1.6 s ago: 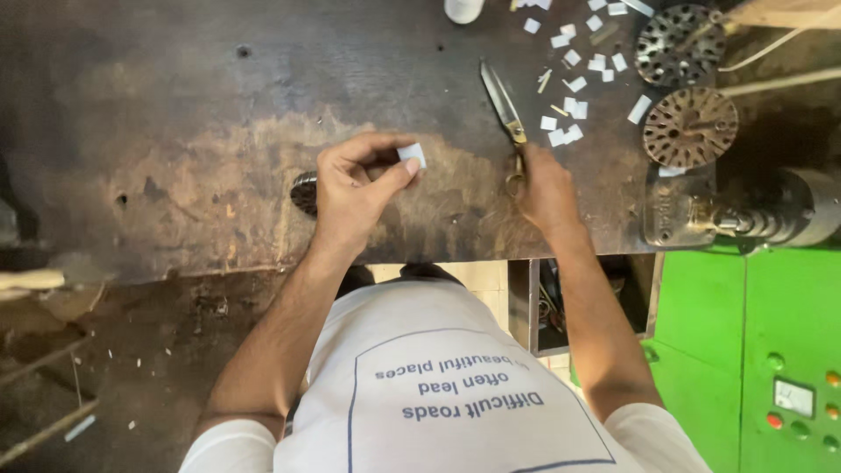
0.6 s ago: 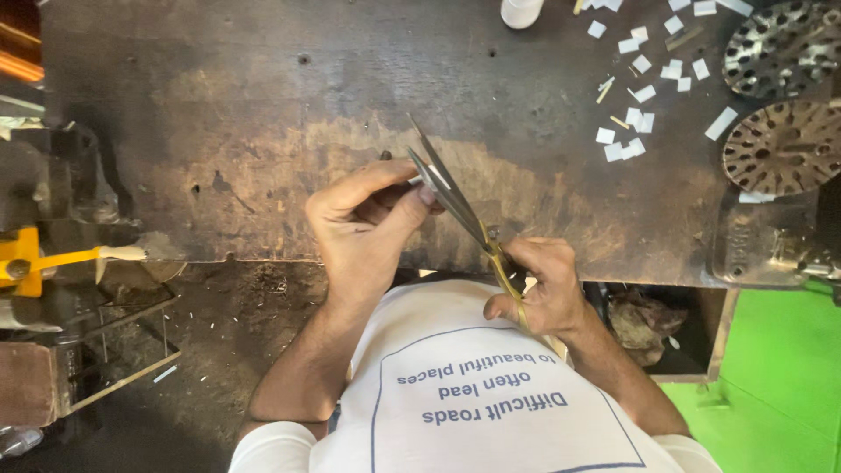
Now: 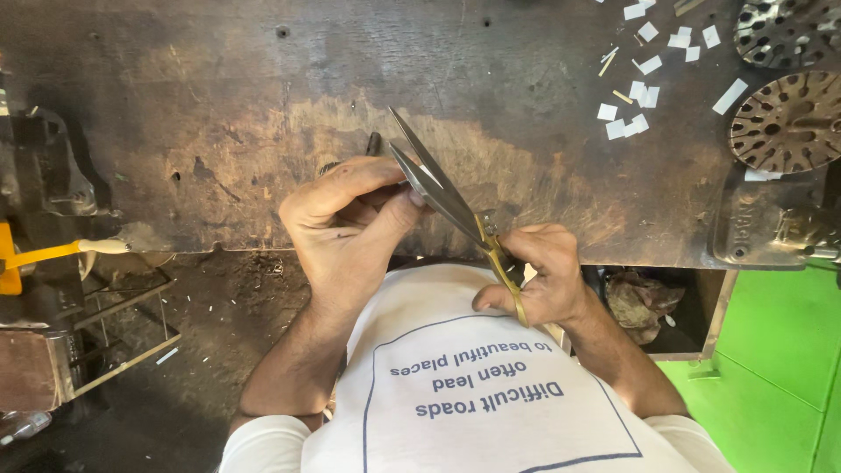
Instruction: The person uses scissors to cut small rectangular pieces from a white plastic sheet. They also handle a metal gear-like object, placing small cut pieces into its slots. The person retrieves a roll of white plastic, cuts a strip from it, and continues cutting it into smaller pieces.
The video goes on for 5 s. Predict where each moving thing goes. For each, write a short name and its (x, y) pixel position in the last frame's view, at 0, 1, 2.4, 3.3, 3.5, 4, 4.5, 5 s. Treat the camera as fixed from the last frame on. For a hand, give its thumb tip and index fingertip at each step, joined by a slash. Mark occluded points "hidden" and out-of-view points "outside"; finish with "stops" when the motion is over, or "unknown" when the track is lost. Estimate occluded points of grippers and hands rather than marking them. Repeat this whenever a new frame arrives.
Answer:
large scissors with brass handles: (478, 231) (486, 171) (530, 142) stops
small white plastic piece: (420, 184) (404, 183) (415, 173) (403, 181) (405, 193) hidden hidden hidden
slotted metal stator with shaft: (344, 171) (344, 171) (397, 192) (400, 189) (401, 198) (415, 212) stops
left hand: (418, 195)/(407, 172) (400, 192)/(406, 171) (384, 183)/(386, 170) (393, 188)/(396, 170) (413, 201)/(399, 184) (420, 213)/(407, 195) (422, 209)/(391, 178) (422, 214)/(391, 179)
right hand: (477, 312)/(512, 273) (489, 223)/(500, 207) (422, 183)/(422, 165) (411, 181)/(413, 180) (424, 177)/(418, 166) (432, 190)/(428, 185) stops

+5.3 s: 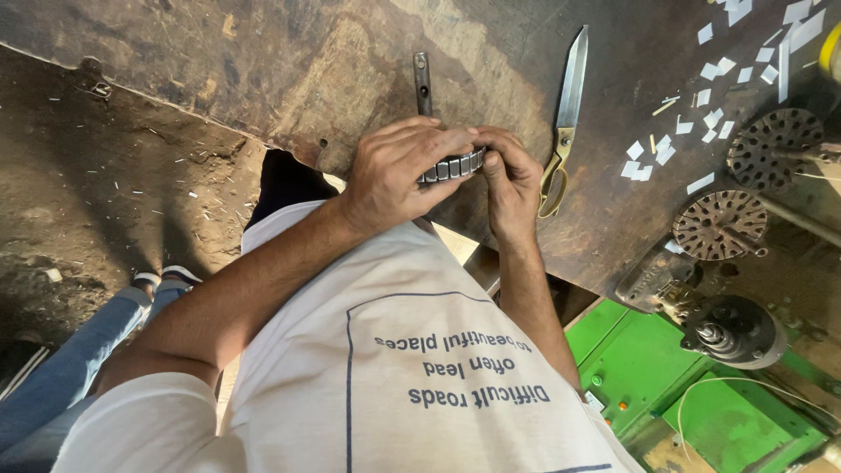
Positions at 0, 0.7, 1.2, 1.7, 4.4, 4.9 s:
small white plastic piece: hidden hidden (489, 84) (474, 137) hidden hidden
slotted metal stator with shaft: (448, 166) (473, 138) (493, 112) (477, 134) hidden hidden
left hand: (466, 173)/(470, 128) (470, 150)/(488, 65) (471, 103)/(504, 25) (452, 117)/(480, 57) unknown
right hand: (486, 155)/(473, 140) (503, 118)/(487, 106) (501, 89)/(502, 85) (489, 140)/(493, 134) unknown

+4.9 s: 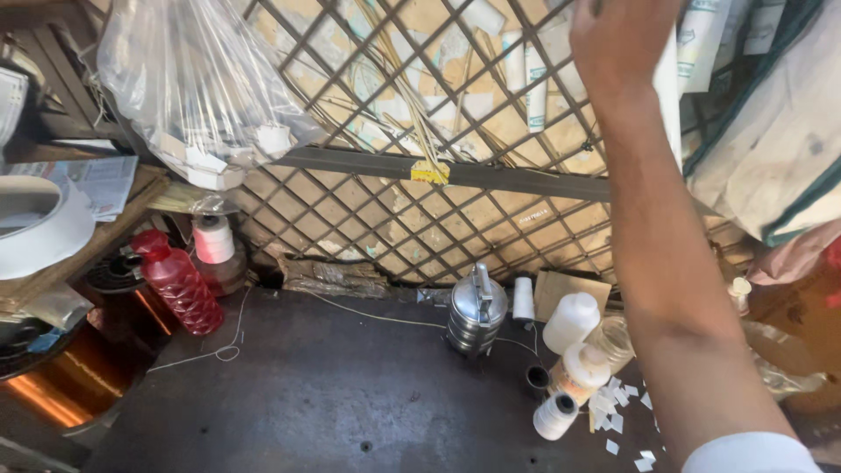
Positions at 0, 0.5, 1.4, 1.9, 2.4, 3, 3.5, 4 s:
curled white plastic sheet: hidden hidden outside (406, 460) outside outside outside outside
white plastic roll: (668, 89) (645, 111) hidden hidden hidden hidden hidden hidden

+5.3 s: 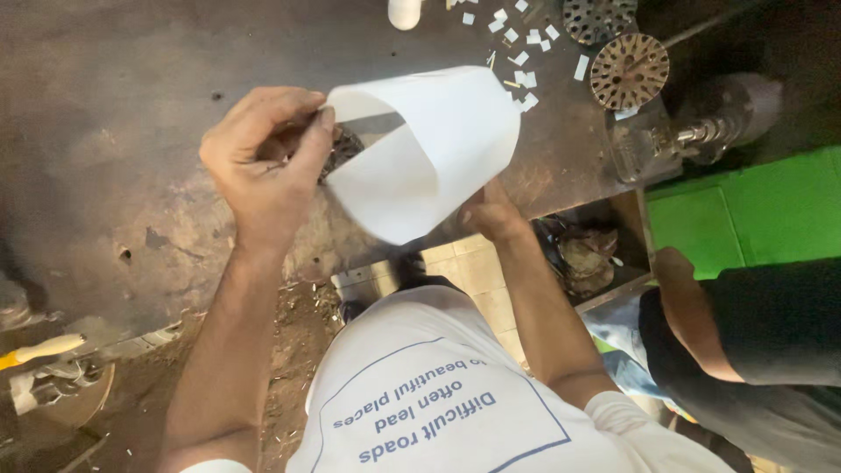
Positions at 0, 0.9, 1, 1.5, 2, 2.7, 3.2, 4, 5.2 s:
large scissors with brass handles: (390, 146) (390, 146) (390, 146) (390, 146) (408, 182) (431, 227) (433, 234) (471, 299) (436, 269)
small white plastic piece: (325, 110) (346, 255) (348, 265) (405, 229) (399, 231) (403, 206) (398, 202) (406, 220) (403, 219)
curled white plastic sheet: (423, 151) (397, 185) (390, 195) (450, 165) (434, 161) (424, 161) (410, 177) (430, 179) (422, 184)
left hand: (317, 119)/(314, 109) (337, 203)/(333, 195) (354, 222)/(351, 213) (396, 227)/(398, 221) (398, 231)/(398, 225) (394, 211)/(391, 200) (392, 204)/(387, 192) (398, 224)/(394, 215) (393, 222)/(390, 215)
right hand: (456, 213)/(452, 164) (425, 207)/(419, 174) (427, 199)/(424, 165) (466, 139)/(463, 114) (445, 136)/(437, 116) (454, 222)/(456, 208) (447, 242)/(448, 221) (513, 337)/(486, 347) (466, 306)/(453, 320)

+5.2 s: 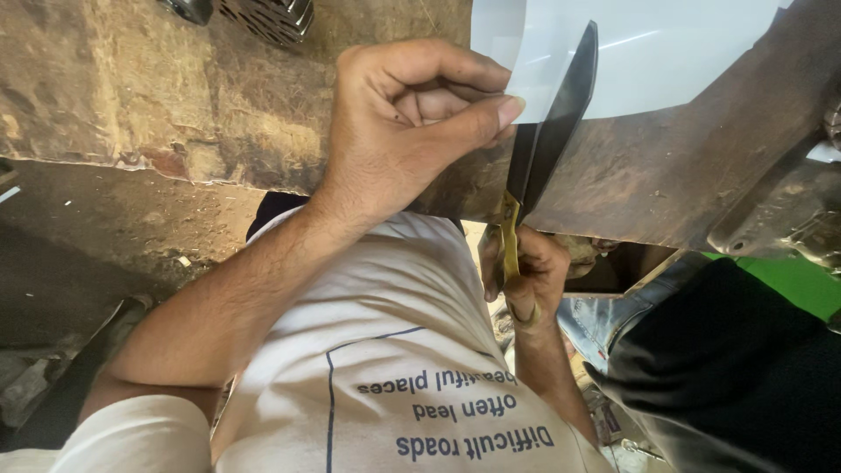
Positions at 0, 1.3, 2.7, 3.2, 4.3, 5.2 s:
large scissors with brass handles: (515, 204) (516, 198) (504, 186) (502, 178) (515, 158) (523, 153)
small white plastic piece: (524, 108) (541, 113) (547, 54) (553, 29) (562, 17) (559, 50)
curled white plastic sheet: (618, 55) (638, 59) (638, 4) outside outside (647, 25)
left hand: (501, 103)/(503, 82) (515, 114)/(515, 94) (528, 59)/(516, 53) (547, 27)/(536, 3) (564, 12)/(539, 23) (554, 51)/(552, 1)
right hand: (527, 294)/(487, 256) (470, 252)/(484, 259) (470, 248)/(479, 253) (466, 228)/(470, 237) (474, 212)/(481, 224) (479, 202)/(485, 212)

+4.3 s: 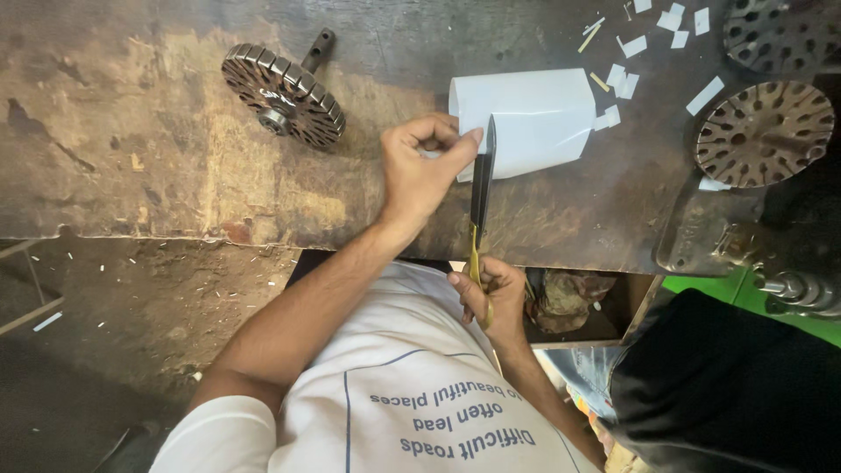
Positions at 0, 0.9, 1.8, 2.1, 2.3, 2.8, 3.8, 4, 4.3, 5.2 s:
large scissors with brass handles: (476, 230) (481, 226) (485, 222) (487, 221) (487, 231) (497, 216) (503, 219) (503, 220) (501, 211) (504, 224)
small white plastic piece: (478, 138) (483, 156) (484, 152) (489, 151) (493, 108) (504, 129) (518, 91) (521, 88) (521, 54) hidden
curled white plastic sheet: (522, 121) (531, 136) (523, 144) (526, 138) (536, 127) (540, 124) (579, 80) (578, 72) (581, 48) (590, 70)
left hand: (478, 135)/(466, 143) (478, 158)/(471, 131) (482, 153)/(474, 125) (485, 152)/(477, 124) (491, 118)/(481, 82) (500, 132)/(494, 95) (511, 101)/(506, 54) (513, 100)/(509, 52) (515, 72)/(507, 18) (523, 56)/outside
right hand: (453, 275)/(461, 285) (457, 268)/(463, 275) (466, 268)/(468, 274) (462, 266)/(471, 278) (465, 273)/(472, 286) (474, 259)/(478, 264) (477, 246)/(486, 255) (475, 241)/(485, 254) (474, 242)/(486, 256) (479, 234)/(485, 237)

